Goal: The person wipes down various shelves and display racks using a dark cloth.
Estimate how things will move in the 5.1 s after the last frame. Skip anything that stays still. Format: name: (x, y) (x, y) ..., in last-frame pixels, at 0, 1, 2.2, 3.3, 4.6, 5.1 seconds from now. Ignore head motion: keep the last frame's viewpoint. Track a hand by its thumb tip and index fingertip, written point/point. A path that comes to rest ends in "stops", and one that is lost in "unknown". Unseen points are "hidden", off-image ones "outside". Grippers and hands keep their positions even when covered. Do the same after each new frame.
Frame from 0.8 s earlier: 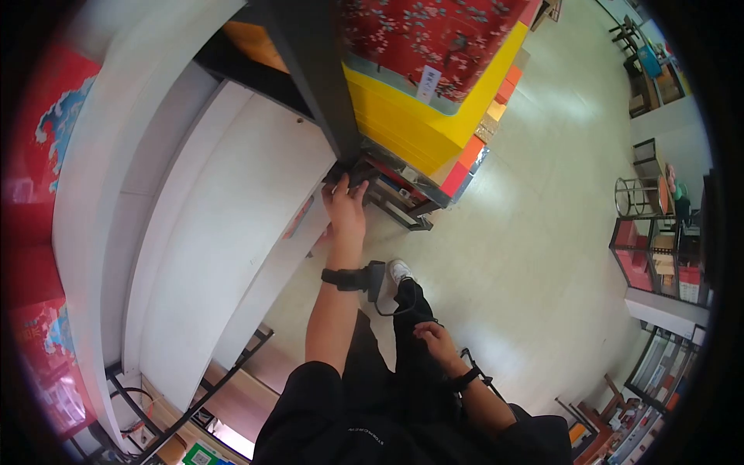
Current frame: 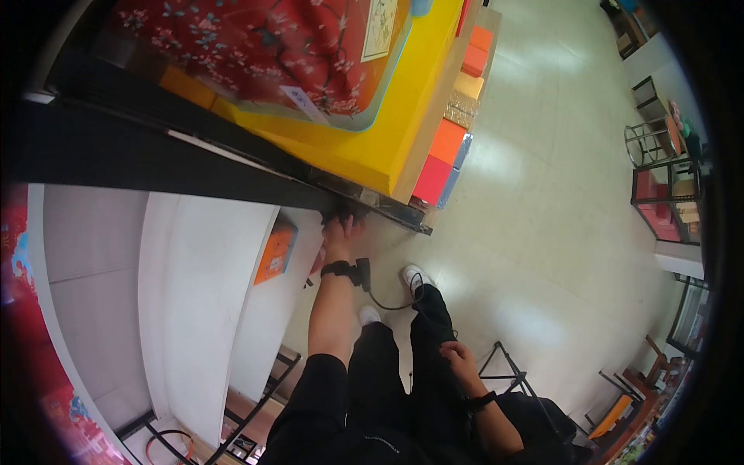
dark wiping cloth: (345, 213) (374, 293) (345, 226) hidden (308, 308) (230, 447)
left hand: (335, 215)/(336, 213) (374, 306)/(368, 292) (331, 332)/(334, 327) (288, 373)/(299, 371) (303, 440)/(308, 438) (336, 461)/(333, 457)
right hand: (446, 349)/(442, 344) (380, 306)/(382, 293) (349, 226)/(353, 214) unknown

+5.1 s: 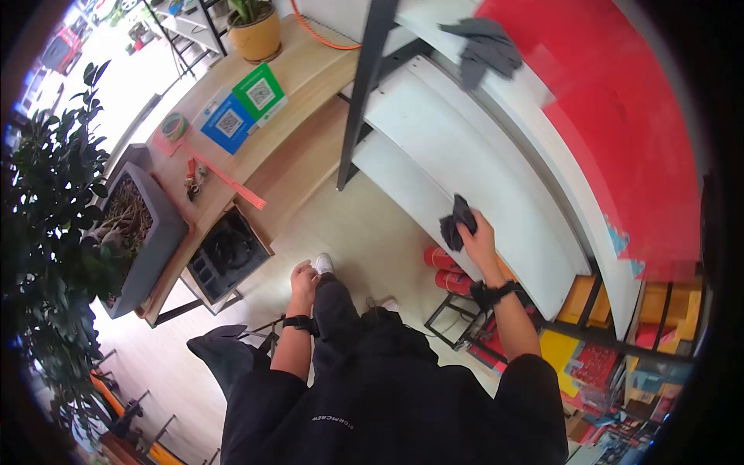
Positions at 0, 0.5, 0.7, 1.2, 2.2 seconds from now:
dark wiping cloth: (457, 223) (371, 109) (400, 135) (526, 272) (470, 342)
left hand: (311, 267)/(310, 261) (266, 269)/(266, 263) (275, 267)/(276, 262) (382, 271)/(380, 265) (425, 267)/(421, 272)
right hand: (461, 222)/(467, 210) (376, 115)/(371, 102) (409, 147)/(408, 132) (524, 281)/(530, 275) (472, 346)/(476, 336)

